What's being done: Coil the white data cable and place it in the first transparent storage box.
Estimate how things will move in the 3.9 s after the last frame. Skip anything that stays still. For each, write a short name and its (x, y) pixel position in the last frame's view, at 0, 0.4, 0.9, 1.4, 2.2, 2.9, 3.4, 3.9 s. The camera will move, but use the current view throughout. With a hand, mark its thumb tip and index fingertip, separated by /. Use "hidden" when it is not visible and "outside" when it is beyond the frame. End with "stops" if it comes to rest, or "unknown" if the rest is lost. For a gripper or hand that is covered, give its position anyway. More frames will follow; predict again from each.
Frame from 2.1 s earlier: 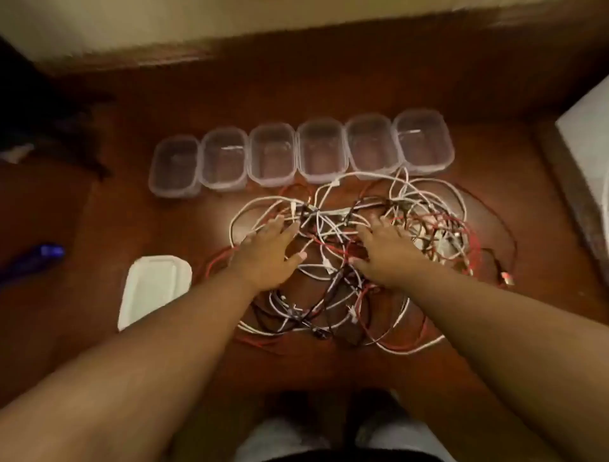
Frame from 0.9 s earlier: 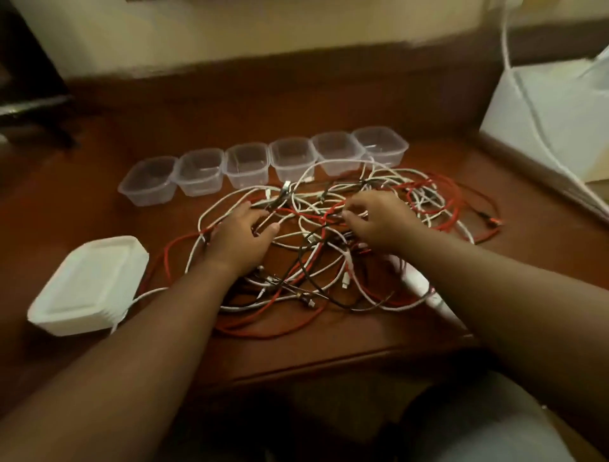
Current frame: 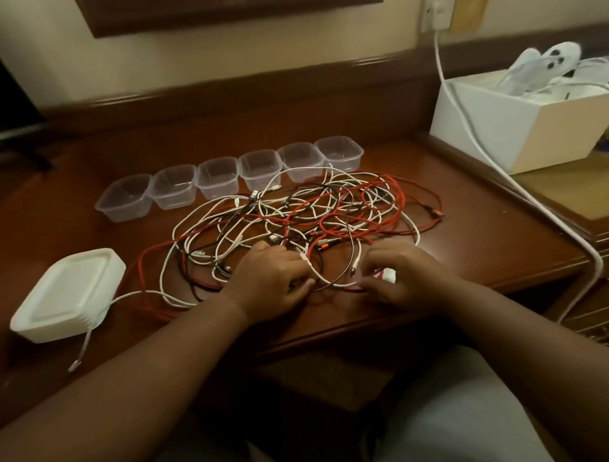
white data cable: (358, 255) (356, 235) (345, 161) (370, 177) (420, 186) (427, 186) (407, 237) (458, 158)
tangle of red, black and white cables: (295, 229) (285, 227) (286, 224) (286, 225) (289, 214) (310, 217) (298, 221) (297, 219)
left hand: (314, 281)/(308, 279) (339, 266)/(338, 241) (326, 202)/(331, 205) (318, 218)/(327, 211) (373, 204)/(379, 183) (393, 202)/(386, 191) (371, 201)/(369, 192) (369, 182)/(367, 185)
right hand: (356, 280)/(364, 279) (357, 219)/(365, 228) (365, 205)/(369, 210) (355, 186)/(348, 211) (409, 175)/(406, 202) (420, 191)/(425, 197) (414, 240)/(418, 238) (453, 145)/(447, 146)

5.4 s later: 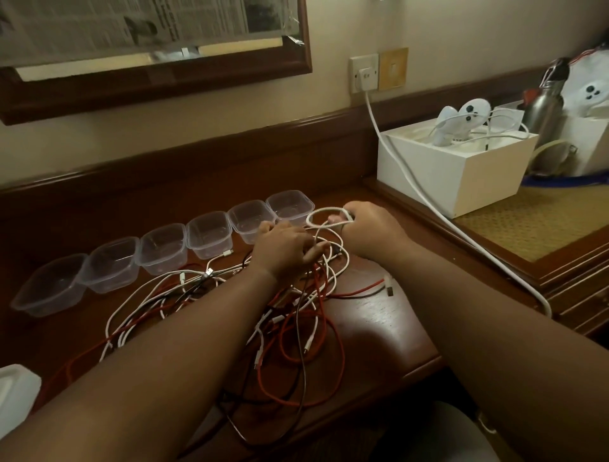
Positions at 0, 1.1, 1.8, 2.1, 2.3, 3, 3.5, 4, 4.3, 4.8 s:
white data cable: (333, 217) (342, 192) (333, 186) (338, 188) (314, 197) (129, 415) (186, 450) outside outside (164, 370)
tangle of red, black and white cables: (252, 305) (252, 312) (253, 312) (246, 319) stops
left hand: (322, 240)/(309, 250) (299, 259)/(285, 274) (299, 253)/(281, 274) (263, 202)/(279, 219) (245, 184)/(265, 210) (53, 218)/(34, 289) (100, 284)/(118, 306) (175, 344)/(197, 352) (199, 373)/(199, 368) (168, 371)/(168, 375)
right hand: (336, 220)/(342, 232) (345, 171)/(333, 176) (334, 174)/(325, 183) (342, 170)/(324, 179) (306, 201)/(301, 216) outside/(195, 397) (111, 394)/(129, 382) (123, 434)/outside (135, 349)/(109, 400) (166, 354)/(211, 413)

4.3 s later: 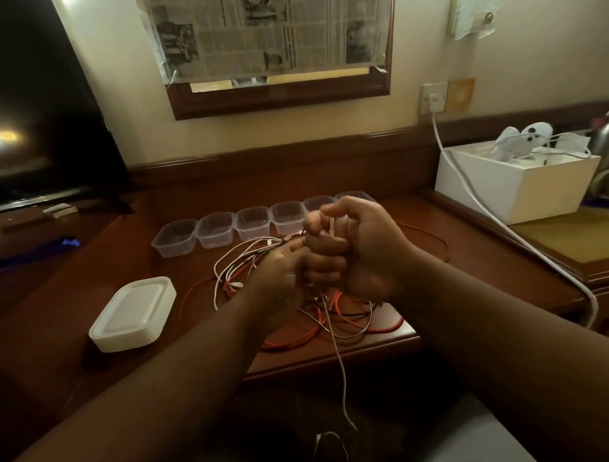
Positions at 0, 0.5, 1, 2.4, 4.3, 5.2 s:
white data cable: (326, 307) (301, 257) (335, 216) (337, 215) (312, 264) (318, 273)
left hand: (326, 258)/(331, 250) (304, 258)/(304, 261) (319, 271)/(330, 273) (321, 279)/(335, 278) (309, 278)/(310, 281) (301, 249)/(317, 270)
right hand: (317, 216)/(313, 229) (304, 248)/(325, 290) (310, 230)/(308, 236) (309, 223)/(310, 237) (302, 222)/(296, 239) (295, 261)/(327, 287)

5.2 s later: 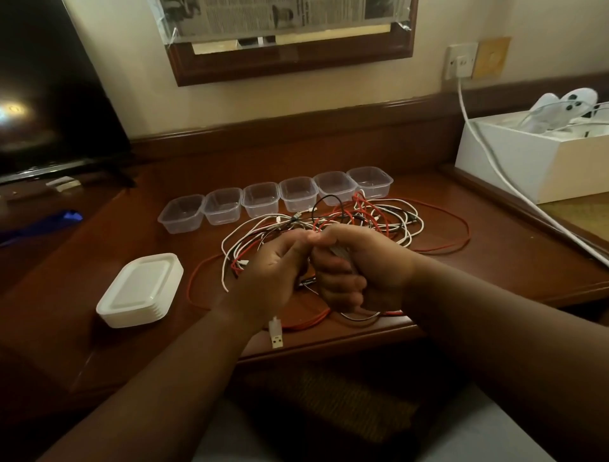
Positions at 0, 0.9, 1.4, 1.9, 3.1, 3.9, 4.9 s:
white data cable: (333, 252) (314, 245) (319, 251) (323, 245) (329, 251) (317, 260) (317, 230)
left hand: (315, 226)/(332, 250) (289, 195)/(314, 221) (299, 202)/(317, 227) (292, 209)/(309, 227) (339, 215)/(333, 209) (314, 205)/(318, 201) (315, 227)/(309, 225)
right hand: (308, 239)/(344, 268) (326, 220)/(300, 229) (325, 221)/(320, 233) (343, 205)/(330, 226) (323, 199)/(294, 218) (317, 227)/(303, 239) (325, 196)/(321, 224)

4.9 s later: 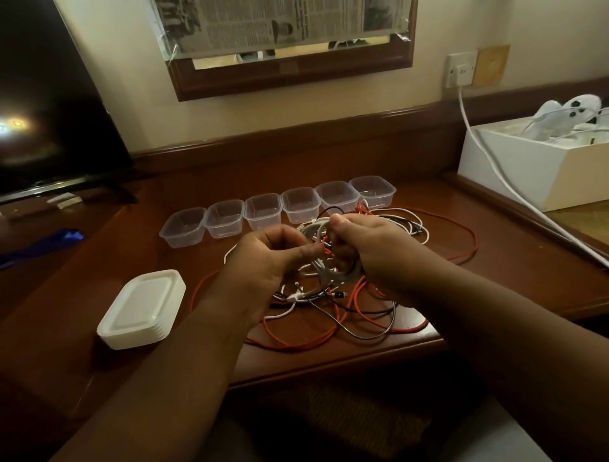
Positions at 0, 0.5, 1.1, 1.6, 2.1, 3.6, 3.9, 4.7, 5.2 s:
white data cable: (324, 250) (318, 262) (317, 274) (317, 273) (331, 244) (311, 258) (293, 262) (273, 274) (276, 272)
left hand: (322, 248)/(315, 245) (317, 234)/(316, 238) (303, 261)/(314, 257) (293, 249)/(298, 245) (311, 255)/(316, 253) (296, 265)/(305, 253) (277, 254)/(286, 243) (283, 265)/(274, 239) (275, 253)/(280, 254)
right hand: (331, 214)/(328, 243) (320, 228)/(314, 255) (319, 230)/(324, 254) (322, 240)/(318, 263) (337, 215)/(333, 236) (322, 234)/(316, 252) (307, 259)/(310, 270) (282, 275)/(333, 292) (292, 268)/(301, 262)

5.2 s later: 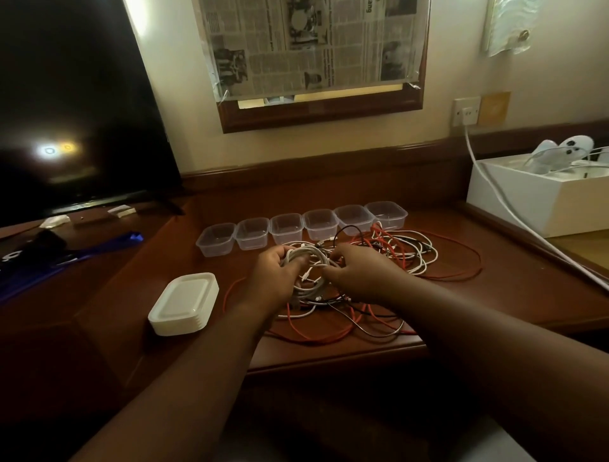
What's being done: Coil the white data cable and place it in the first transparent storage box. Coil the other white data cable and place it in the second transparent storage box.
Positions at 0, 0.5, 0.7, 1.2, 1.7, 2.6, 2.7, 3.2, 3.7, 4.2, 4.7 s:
white data cable: (306, 269) (311, 267) (313, 269) (305, 253) (225, 219) (226, 236) stops
white data cable: hidden hidden hidden hidden (255, 318) (255, 318) (255, 318) (255, 318) (262, 318) (244, 259) (312, 250)
tangle of red, black and white cables: (343, 278) (343, 278) (343, 278) (343, 278) (343, 278) (343, 278) (343, 278) (343, 278) (343, 278) (351, 268) (354, 269)
left hand: (306, 254)/(309, 255) (315, 251)/(310, 251) (310, 249)/(317, 251) (292, 258)/(297, 243) (217, 224)/(214, 218) (216, 233)/(211, 235) (217, 231)/(212, 232) (272, 257)/(263, 262) (271, 313)/(275, 307) (224, 248)/(230, 249) (305, 252)/(306, 249)
right hand: (319, 267)/(325, 264) (319, 258)/(313, 267) (318, 258)/(311, 266) (310, 245)/(307, 251) (264, 258)/(268, 254) (265, 269)/(264, 255) (265, 267)/(264, 253) (287, 244)/(281, 241) (331, 316)/(319, 293) (336, 302)/(329, 291) (330, 219)/(318, 229)

